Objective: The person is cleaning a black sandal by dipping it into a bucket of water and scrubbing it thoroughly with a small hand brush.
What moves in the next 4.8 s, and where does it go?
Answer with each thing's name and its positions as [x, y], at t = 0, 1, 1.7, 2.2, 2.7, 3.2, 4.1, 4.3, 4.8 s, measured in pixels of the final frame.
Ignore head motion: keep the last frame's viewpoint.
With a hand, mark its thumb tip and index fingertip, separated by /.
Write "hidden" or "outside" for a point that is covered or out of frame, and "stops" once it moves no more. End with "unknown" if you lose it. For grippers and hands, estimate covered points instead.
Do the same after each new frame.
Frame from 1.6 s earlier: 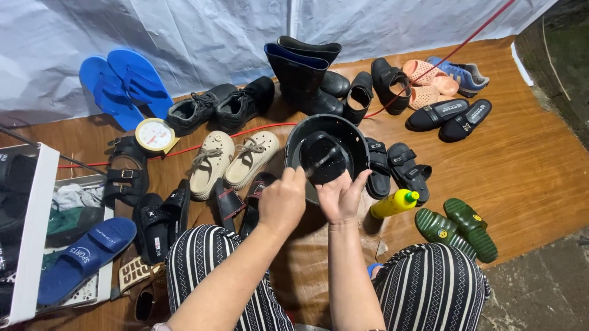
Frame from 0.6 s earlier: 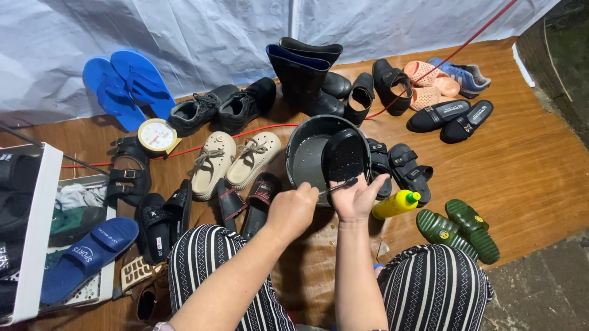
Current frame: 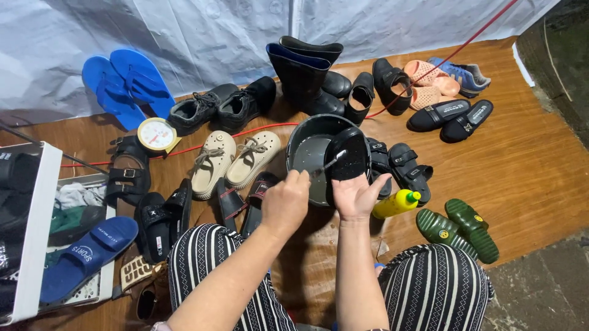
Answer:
black slide sandal: [347, 158] [357, 160] [350, 160] [357, 152] [344, 148] [314, 158] [299, 173] [297, 174] [302, 172]
small black scrubbing brush: [326, 166] [324, 179] [336, 174] [334, 154] [338, 158] [356, 170] [345, 160] [331, 167] [345, 160]
left hand: [307, 182]/[303, 177] [322, 188]/[319, 185] [335, 179]/[339, 182] [335, 154]/[334, 157] [332, 137]/[333, 144] [313, 118]/[311, 137] [315, 160]/[308, 147] stops
right hand: [390, 171]/[360, 152] [393, 171]/[371, 152] [374, 158]/[354, 160] [354, 168]/[348, 167] [340, 179]/[338, 170] [362, 191]/[356, 168] [348, 183]/[348, 165] [337, 189]/[336, 169] [346, 181]/[349, 167]

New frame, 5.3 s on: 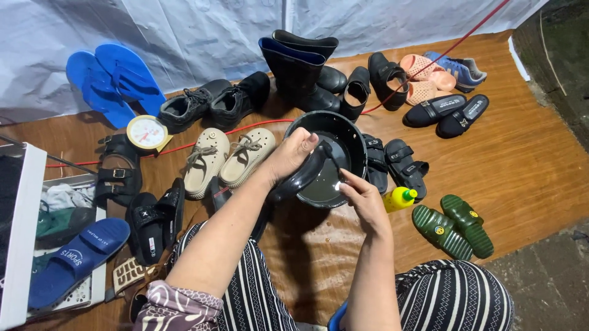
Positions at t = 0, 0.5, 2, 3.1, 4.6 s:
black slide sandal: [302, 176] [302, 173] [305, 175] [318, 132] [347, 151]
small black scrubbing brush: [334, 163] [331, 170] [354, 162] [353, 168] [379, 150]
left hand: [316, 132]/[312, 147] [314, 131]/[311, 144] [323, 147]/[312, 153] [300, 129]/[286, 139] [328, 151]/[338, 142]
right hand: [339, 186]/[341, 169] [338, 194]/[338, 175] [357, 182]/[358, 166] [353, 179]/[353, 161] [377, 179]/[383, 157]

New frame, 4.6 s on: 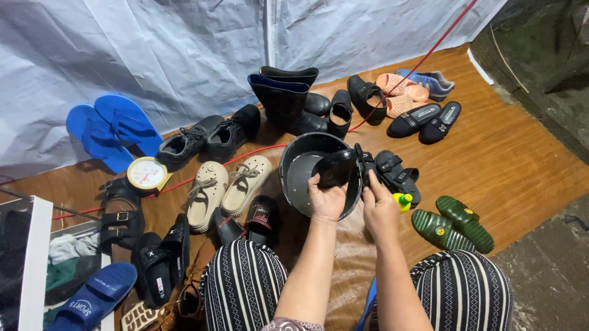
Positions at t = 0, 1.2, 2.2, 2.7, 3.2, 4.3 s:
black slide sandal: [335, 168] [297, 177] [293, 180] [294, 180] [295, 179] [300, 177]
small black scrubbing brush: [364, 164] [337, 178] [327, 188] [320, 179] [331, 182] [325, 180]
left hand: [318, 171]/[326, 161] [275, 182]/[285, 177] [270, 185]/[277, 178] [275, 186]/[281, 178] [272, 183]/[279, 177] [277, 186]/[284, 178]
right hand: [366, 190]/[368, 169] [341, 202]/[341, 183] [335, 189]/[327, 188] [328, 204]/[324, 185] [337, 206]/[336, 190] [331, 204]/[330, 187]

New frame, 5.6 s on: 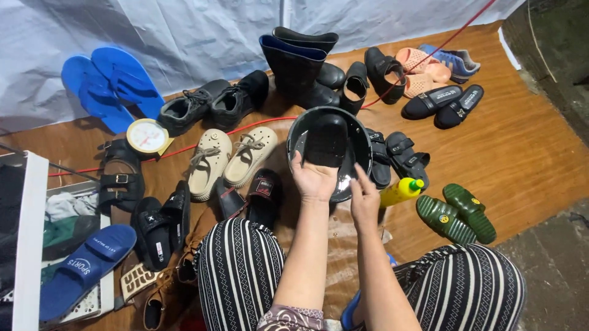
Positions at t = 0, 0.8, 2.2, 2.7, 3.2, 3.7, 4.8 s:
black slide sandal: [325, 145] [342, 147] [307, 144] [306, 149] [299, 135] [307, 144] [293, 137]
small black scrubbing brush: [352, 158] [365, 162] [330, 162] [329, 158] [318, 162] [325, 159] [334, 159]
left hand: [295, 149]/[312, 134] [310, 133]/[344, 127] [281, 97]/[327, 115] [292, 110]/[320, 128] [268, 94]/[315, 108] [292, 99]/[332, 116] [318, 167]/[320, 156]
right hand: [351, 183]/[355, 166] [365, 176]/[368, 161] [328, 177]/[331, 165] [330, 175]/[335, 162] [319, 181]/[323, 168] [326, 179]/[330, 165] [332, 175]/[337, 163]

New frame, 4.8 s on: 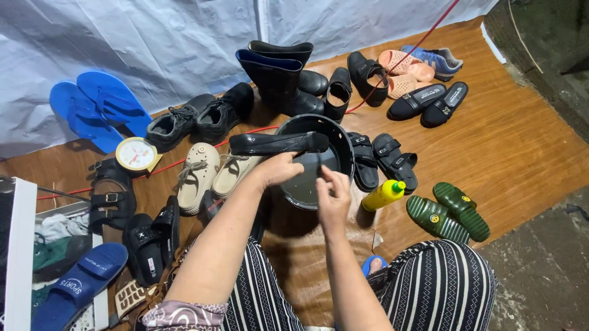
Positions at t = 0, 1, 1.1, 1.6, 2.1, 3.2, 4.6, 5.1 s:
black slide sandal: [279, 144] [280, 150] [280, 149] [280, 150] [279, 149] [280, 147] [293, 157] [290, 152]
small black scrubbing brush: [319, 165] [316, 163] [325, 161] [329, 161] [330, 157] [310, 165] [326, 158] [325, 160]
left hand: [304, 173]/[307, 161] [298, 169]/[296, 170] [297, 169]/[296, 170] [297, 165]/[299, 168] [299, 173]/[303, 160] [302, 174]/[305, 154] [295, 123]/[304, 135] [280, 113]/[303, 125]
right hand: [318, 180]/[322, 168] [317, 182]/[319, 167] [326, 182]/[329, 170] [331, 181]/[334, 169] [331, 179]/[334, 166] [311, 182]/[315, 168] [326, 178]/[331, 166] [324, 180]/[328, 167]

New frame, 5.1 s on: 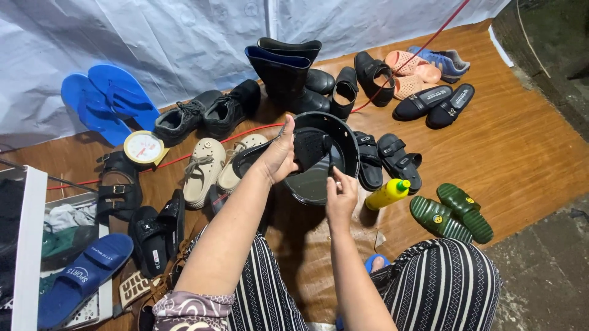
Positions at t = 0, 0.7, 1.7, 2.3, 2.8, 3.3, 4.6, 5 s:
black slide sandal: [296, 151] [293, 145] [295, 145] [278, 151] [286, 146] [284, 144] [294, 146] [300, 154]
small black scrubbing brush: [330, 160] [307, 170] [332, 161] [319, 161] [320, 162] [329, 161] [307, 167] [313, 165]
left hand: [289, 112]/[311, 124] [271, 102]/[312, 118] [264, 105]/[312, 120] [312, 129]/[319, 134] [312, 175]/[310, 169] [313, 172]/[308, 166] [294, 161]/[291, 157] [293, 173]/[291, 169]
right hand: [329, 180]/[333, 167] [309, 186]/[311, 174] [332, 179]/[336, 166] [319, 179]/[324, 166] [321, 179]/[324, 165] [327, 180]/[332, 167] [320, 183]/[315, 171] [322, 180]/[319, 168]

